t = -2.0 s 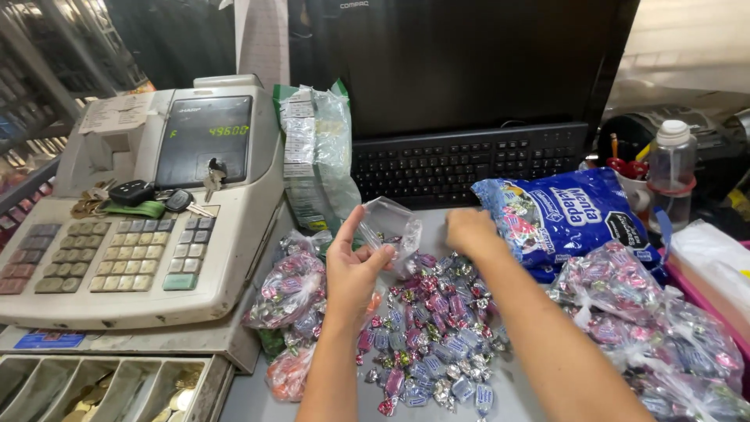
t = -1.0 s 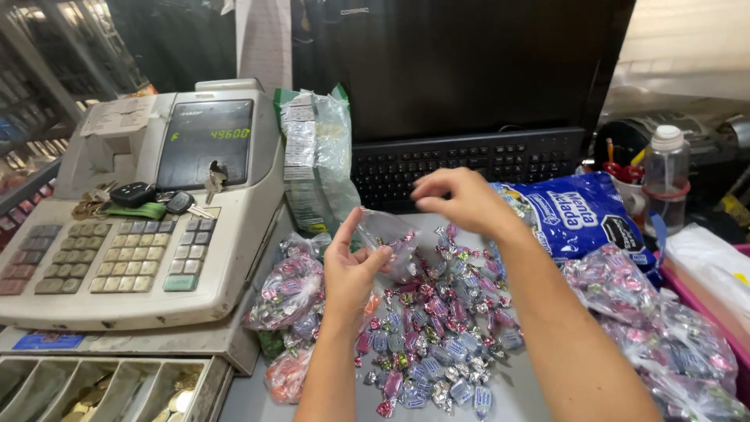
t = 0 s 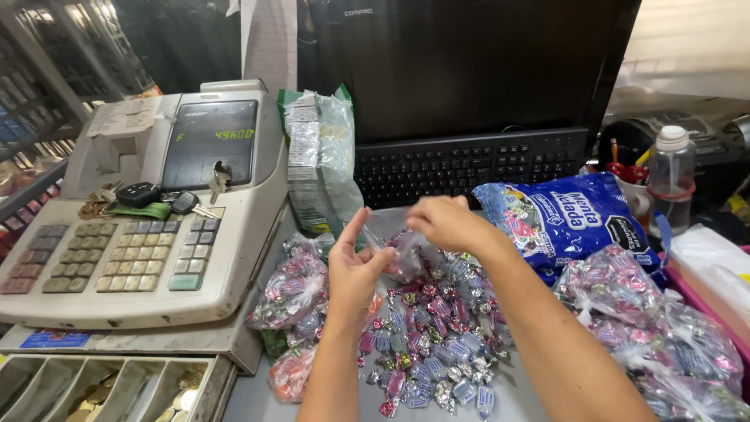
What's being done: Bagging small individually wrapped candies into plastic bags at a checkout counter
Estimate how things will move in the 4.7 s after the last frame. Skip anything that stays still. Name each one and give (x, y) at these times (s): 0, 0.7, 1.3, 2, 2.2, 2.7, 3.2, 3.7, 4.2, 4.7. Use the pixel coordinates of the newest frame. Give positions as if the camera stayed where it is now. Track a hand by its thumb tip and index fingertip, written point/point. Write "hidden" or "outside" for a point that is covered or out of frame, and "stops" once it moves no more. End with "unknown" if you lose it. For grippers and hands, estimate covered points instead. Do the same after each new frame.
small clear plastic bag: (396, 249) (393, 239) (396, 243) (393, 242) (398, 241) (405, 229) (405, 240) (371, 237) (378, 235) (374, 232)
blue wrapped candy: hidden hidden hidden (444, 205) (403, 204) hidden hidden hidden hidden hidden
left hand: (395, 251)/(359, 209) (392, 251)/(356, 208) (395, 250)/(358, 208) (394, 252)/(359, 209) (395, 251)/(359, 208) (377, 248)/(355, 211) (396, 246)/(376, 211) (363, 230)/(413, 230) (402, 249)/(410, 245) (401, 252)/(396, 257)
right hand: (409, 224)/(408, 231) (461, 254)/(452, 243) (414, 219)/(413, 205) (464, 204)/(455, 204) (425, 200)/(423, 201) (426, 205)/(426, 207) (401, 251)/(397, 225) (375, 249)/(392, 263) (438, 226)/(418, 237) (412, 265)/(407, 262)

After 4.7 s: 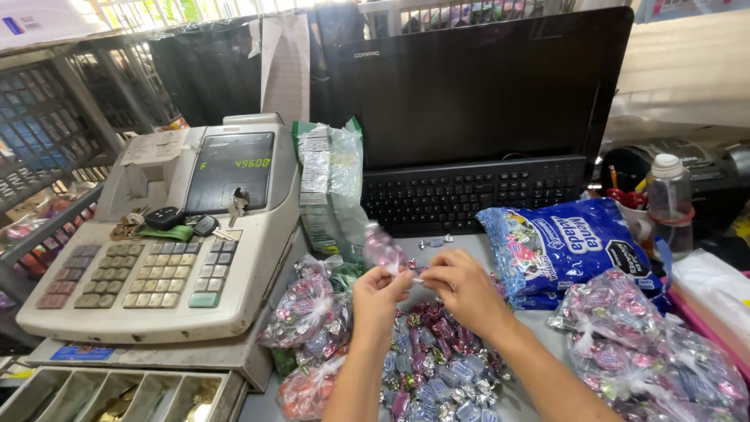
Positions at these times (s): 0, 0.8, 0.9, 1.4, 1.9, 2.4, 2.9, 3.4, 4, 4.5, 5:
small clear plastic bag: (387, 252) (433, 306) (435, 305) (428, 302) (425, 308) (442, 300) (396, 286) (383, 285) stops
left hand: (412, 272)/(407, 277) (417, 273)/(431, 256) (417, 274)/(431, 259) (419, 275)/(417, 279) (429, 276)/(423, 264) (432, 277)/(435, 279) (392, 288)/(402, 269) (473, 326)/(464, 294) outside outside outside
right hand: (423, 284)/(418, 281) (429, 269)/(428, 265) (431, 268)/(444, 260) (427, 278)/(431, 268) (425, 270)/(422, 272) (453, 245)/(453, 248) (463, 244)/(460, 243) (550, 420)/outside outside outside outside

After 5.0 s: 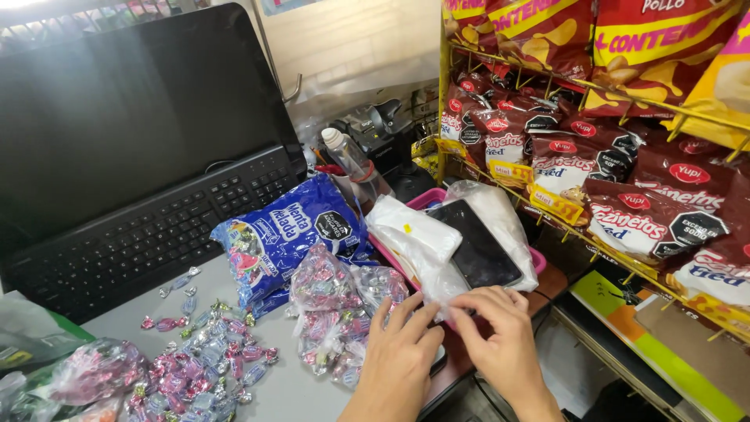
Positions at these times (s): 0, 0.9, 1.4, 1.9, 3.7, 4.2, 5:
small clear plastic bag: (445, 293) (454, 288) (502, 408) outside outside outside outside
left hand: (428, 342)/(436, 340) (450, 324)/(451, 302) (442, 405)/(437, 330) outside outside outside outside
right hand: (452, 311)/(450, 311) (497, 310)/(519, 329) (536, 413)/(520, 421) outside outside outside outside/(233, 417)

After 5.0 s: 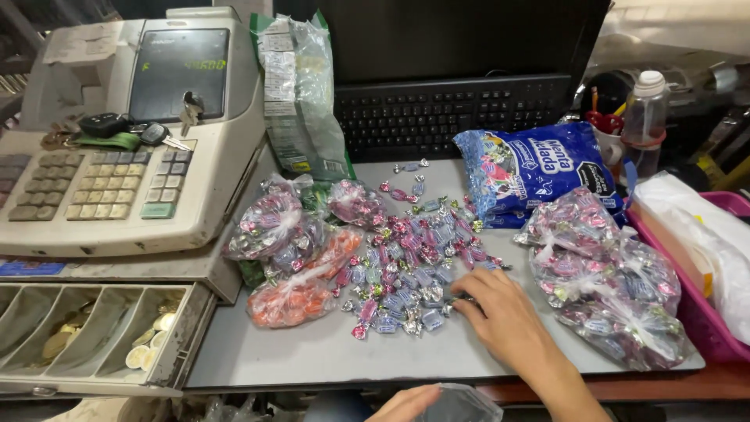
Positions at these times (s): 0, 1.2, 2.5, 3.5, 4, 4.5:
small clear plastic bag: (462, 406) (453, 406) (443, 404) hidden hidden (436, 403)
pink wrapped candy: (480, 257) (480, 257) (480, 257) (480, 257) (447, 403) hidden
pink wrapped candy: hidden hidden (480, 255) (480, 255) (480, 255) (477, 271)
left hand: outside/(443, 392) (387, 406)/(432, 381) outside/(433, 362) unknown
right hand: (455, 304)/(451, 293) (479, 318)/(478, 316) (466, 381)/(458, 378) (467, 334)/(471, 319) (449, 397)/(455, 402) (478, 280)/(474, 273)

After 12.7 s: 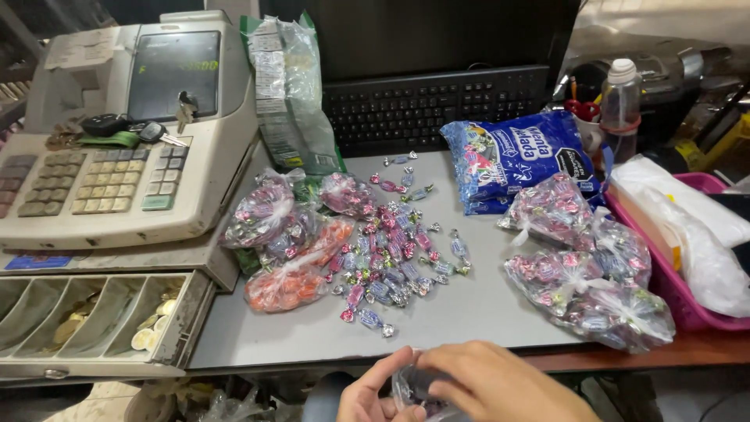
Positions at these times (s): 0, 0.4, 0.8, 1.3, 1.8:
small clear plastic bag: (422, 395) (441, 382) stops
blue wrapped candy: (443, 268) (447, 273) (473, 297) hidden hidden
blue wrapped candy: (459, 250) (459, 250) (459, 250) (466, 262) (472, 275)
right hand: (430, 389)/(412, 372) (457, 272)/(444, 280) (466, 305)/(470, 297) (454, 275)/(449, 271) (483, 287)/(483, 288)

